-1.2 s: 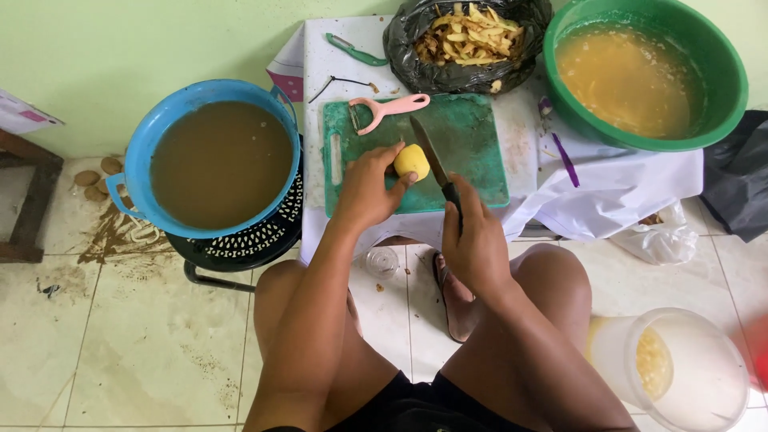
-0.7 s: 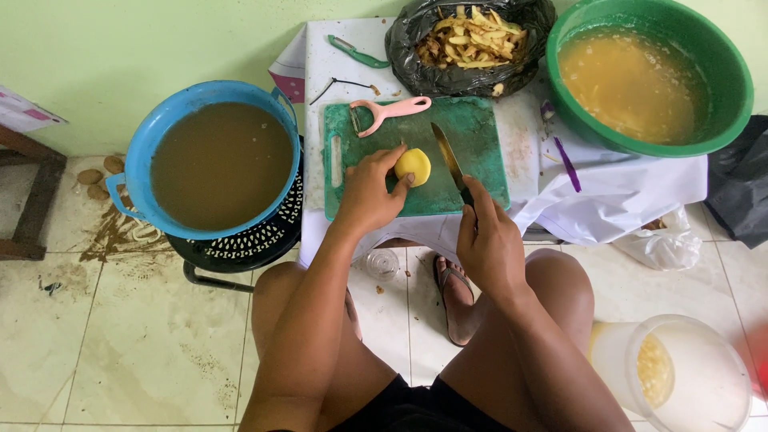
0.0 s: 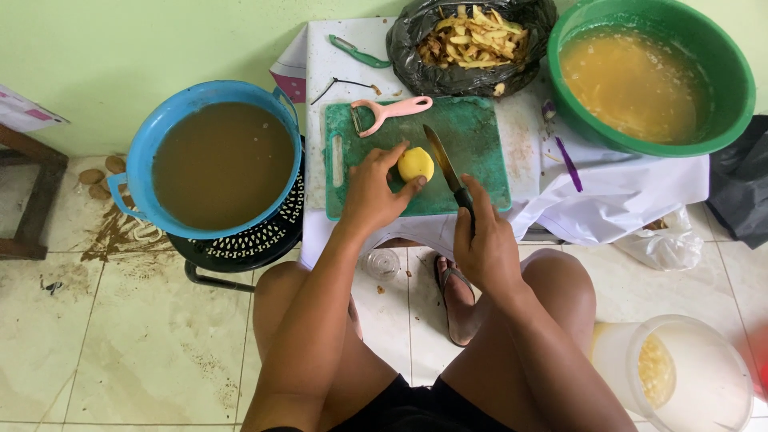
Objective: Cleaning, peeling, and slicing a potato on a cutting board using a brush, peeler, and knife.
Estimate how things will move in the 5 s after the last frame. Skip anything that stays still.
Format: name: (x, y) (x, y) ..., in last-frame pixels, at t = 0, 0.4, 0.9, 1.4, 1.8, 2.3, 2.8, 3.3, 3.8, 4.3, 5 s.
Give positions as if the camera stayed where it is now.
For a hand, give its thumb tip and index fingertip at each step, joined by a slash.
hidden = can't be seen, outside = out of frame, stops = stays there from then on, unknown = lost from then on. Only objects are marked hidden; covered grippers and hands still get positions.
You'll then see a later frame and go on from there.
black-handled kitchen knife: (452, 178) (431, 177) (428, 176) (422, 174) (420, 170) (423, 168) (434, 193) (436, 192) (444, 169) (427, 168) (418, 174)
peeled yellow potato: (415, 166) (414, 166) (415, 165) (415, 163) (415, 160) (417, 161) (425, 174) (422, 172) (396, 155) (397, 161) (403, 161)
left hand: (420, 180)/(405, 144) (417, 172)/(404, 149) (407, 159)/(403, 149) (405, 155)/(401, 146) (409, 155)/(401, 149) (417, 158)/(402, 152) (427, 175)/(410, 168) (434, 172)/(416, 155) (403, 175)/(395, 139) (386, 175)/(385, 158) (398, 172)/(390, 158)
right hand: (466, 212)/(463, 178) (449, 217)/(440, 183) (445, 223)/(435, 183) (440, 230)/(427, 183) (437, 223)/(425, 176) (441, 222)/(430, 179) (443, 229)/(452, 231) (439, 211)/(453, 222) (453, 186)/(461, 201) (436, 195)/(442, 191) (431, 211)/(432, 184)

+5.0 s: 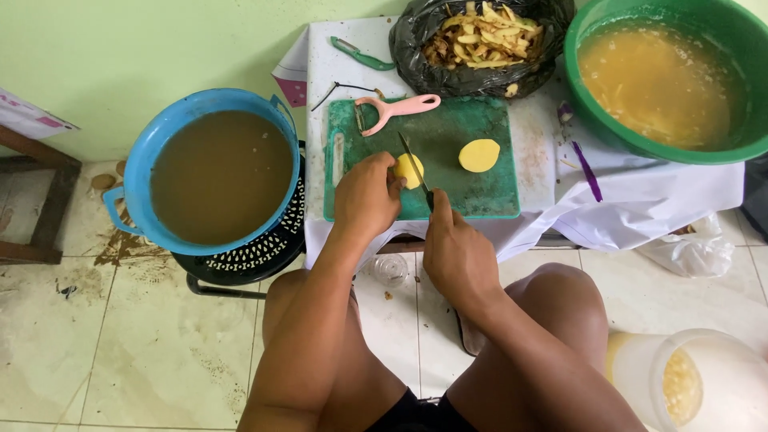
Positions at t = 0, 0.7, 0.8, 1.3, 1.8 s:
black-handled kitchen knife: (424, 185) (420, 193) (420, 191) (444, 217) (556, 161)
left hand: (403, 182)/(394, 168) (400, 182)/(398, 166) (402, 182)/(399, 168) (402, 182)/(398, 165) (477, 171)/(460, 135)
right hand: (438, 225)/(439, 195) (436, 240)/(436, 197) (438, 238)/(437, 197) (467, 263)/(467, 241) (567, 198)/(547, 181)

